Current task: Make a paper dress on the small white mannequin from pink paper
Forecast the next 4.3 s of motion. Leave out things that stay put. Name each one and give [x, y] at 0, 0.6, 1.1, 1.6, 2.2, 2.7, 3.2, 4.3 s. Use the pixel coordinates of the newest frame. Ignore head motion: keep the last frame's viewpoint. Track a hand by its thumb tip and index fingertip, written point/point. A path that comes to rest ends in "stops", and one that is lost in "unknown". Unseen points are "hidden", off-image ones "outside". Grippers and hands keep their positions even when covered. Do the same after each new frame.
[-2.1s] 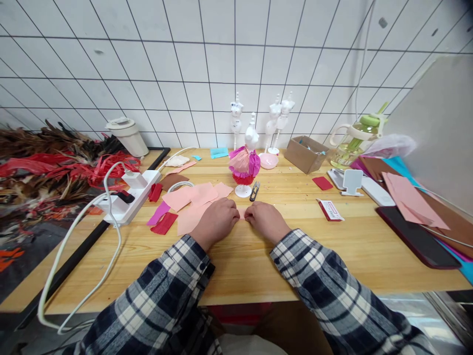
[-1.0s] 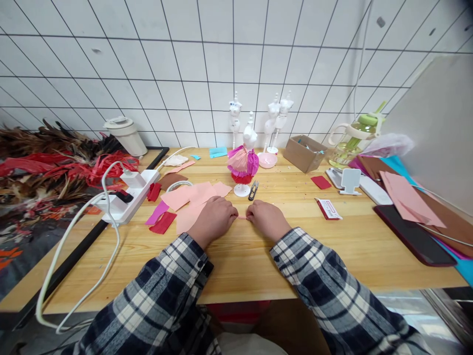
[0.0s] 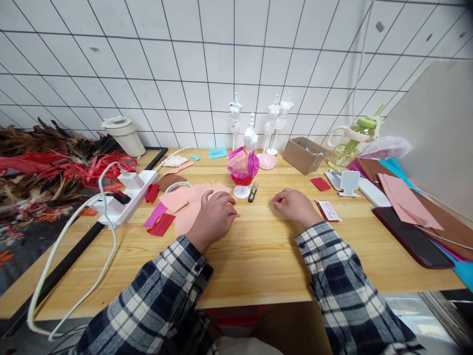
pleated pink paper piece: [238, 215] [238, 210] [242, 208] [243, 210] [236, 201] [242, 219] [235, 205] [242, 213]
left hand: [236, 213]/[237, 219] [241, 210]/[240, 214] [242, 208]/[242, 210] [242, 209]/[243, 212] [236, 200]/[237, 201] [239, 220]/[241, 225] [236, 205]/[236, 208] [240, 213]/[242, 214]
right hand: [273, 204]/[273, 205] [257, 208]/[256, 209] [242, 208]/[244, 209] [242, 210]/[247, 214] [245, 207]/[241, 210] [246, 213]/[247, 215] [243, 212]/[241, 213] [244, 213]/[244, 214]

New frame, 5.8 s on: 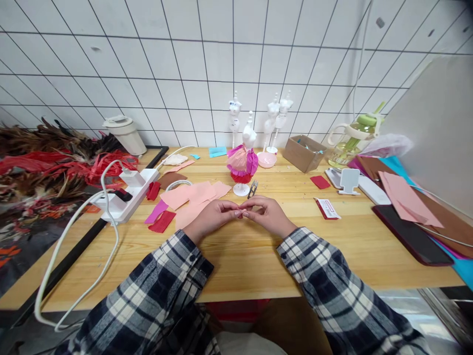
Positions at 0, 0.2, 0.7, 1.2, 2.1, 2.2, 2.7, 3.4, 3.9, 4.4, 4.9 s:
left hand: [244, 214]/[245, 214] [244, 216]/[245, 217] [242, 211]/[239, 204] [241, 208]/[240, 208] [243, 207]/[243, 210] [243, 207]/[243, 209] [239, 206]/[240, 209] [241, 205]/[242, 208] [244, 212]/[243, 215] [245, 222]/[243, 222] [245, 221]/[244, 221]
right hand: [242, 213]/[240, 210] [244, 213]/[242, 213] [247, 208]/[244, 209] [247, 210]/[243, 193] [242, 207]/[242, 202] [242, 206]/[244, 206] [238, 208]/[238, 206] [242, 206]/[241, 203] [246, 205]/[242, 200] [249, 203]/[247, 198] [249, 202]/[251, 205]

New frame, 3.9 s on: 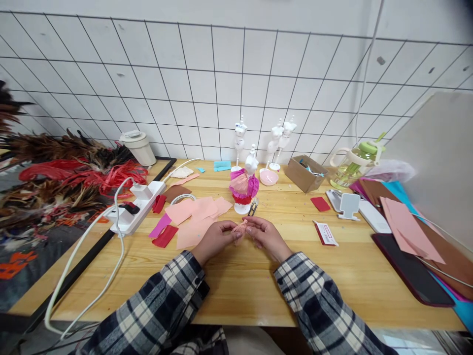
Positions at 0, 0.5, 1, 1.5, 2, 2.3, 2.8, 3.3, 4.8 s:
pleated pink paper piece: [239, 232] [243, 235] [243, 234] [245, 233] [245, 233] [244, 228] [252, 221] [245, 185] [253, 193]
left hand: [243, 234]/[242, 236] [244, 243]/[242, 243] [244, 242]/[243, 241] [239, 230]/[241, 235] [241, 232]/[241, 234] [248, 241]/[249, 224] [236, 220]/[232, 212] [245, 205]/[242, 204] [245, 211]/[246, 212]
right hand: [246, 227]/[243, 221] [248, 226]/[247, 219] [249, 226]/[251, 227] [253, 221]/[254, 222] [251, 221]/[253, 223] [254, 217]/[254, 219] [264, 209]/[263, 209] [256, 179]/[256, 179] [255, 181]/[259, 164]

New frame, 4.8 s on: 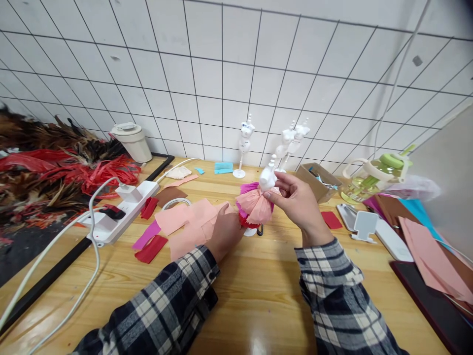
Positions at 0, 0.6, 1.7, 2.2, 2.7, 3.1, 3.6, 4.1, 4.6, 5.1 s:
pleated pink paper piece: [259, 207] [259, 200] [261, 200] [264, 200] [262, 200] [264, 200] [265, 199] [265, 197] [268, 197] [272, 197]
small white mannequin with paper skirt: [256, 203] [255, 197] hidden hidden [258, 197] [259, 197] [260, 196] [261, 195] [262, 195] [265, 196]
right hand: [263, 194]/[267, 173] [268, 191]/[263, 187] [266, 188]/[271, 189] [272, 185]/[273, 189] [272, 186]/[273, 190] [274, 184]/[275, 186] [274, 184]/[276, 187] [275, 183]/[279, 187] [275, 182]/[291, 175] [278, 182]/[293, 160]

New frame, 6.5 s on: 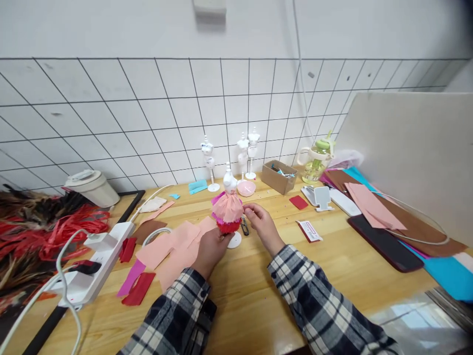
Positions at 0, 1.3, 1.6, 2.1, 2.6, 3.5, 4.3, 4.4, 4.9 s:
pleated pink paper piece: [231, 207] [221, 213] [222, 203] stops
pink paper sheet: [185, 236] [185, 236] [185, 236] [185, 236] [183, 236] [227, 255] stops
left hand: [232, 234]/[232, 232] [222, 231]/[221, 233] [227, 223]/[225, 223] [193, 249]/[190, 243] [186, 243]/[186, 240] [233, 276]/[228, 260] [224, 259]/[223, 262] stops
right hand: [245, 211]/[242, 210] [254, 224]/[243, 215] [270, 218]/[262, 215] [268, 222]/[260, 221] [255, 235]/[245, 235] [241, 257]/[235, 259] [238, 256]/[241, 259] [237, 256]/[242, 259] [235, 257]/[239, 254]

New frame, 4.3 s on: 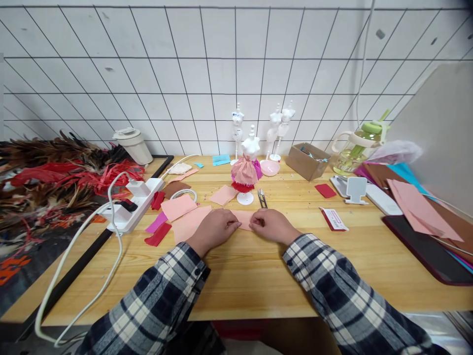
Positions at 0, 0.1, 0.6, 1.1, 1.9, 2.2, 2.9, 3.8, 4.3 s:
left hand: [239, 224]/[237, 227] [238, 223]/[237, 222] [237, 225]/[238, 225] [238, 223]/[238, 222] [237, 224]/[235, 221] [233, 219]/[231, 219] [237, 224]/[239, 228] [236, 222]/[235, 222] [235, 202]/[232, 192]
right hand: [253, 225]/[255, 228] [252, 225]/[256, 229] [250, 225]/[254, 224] [247, 226]/[247, 225] [252, 223]/[248, 221] [251, 223]/[248, 221] [246, 229]/[247, 224] [255, 222]/[256, 222] [255, 222]/[249, 209]

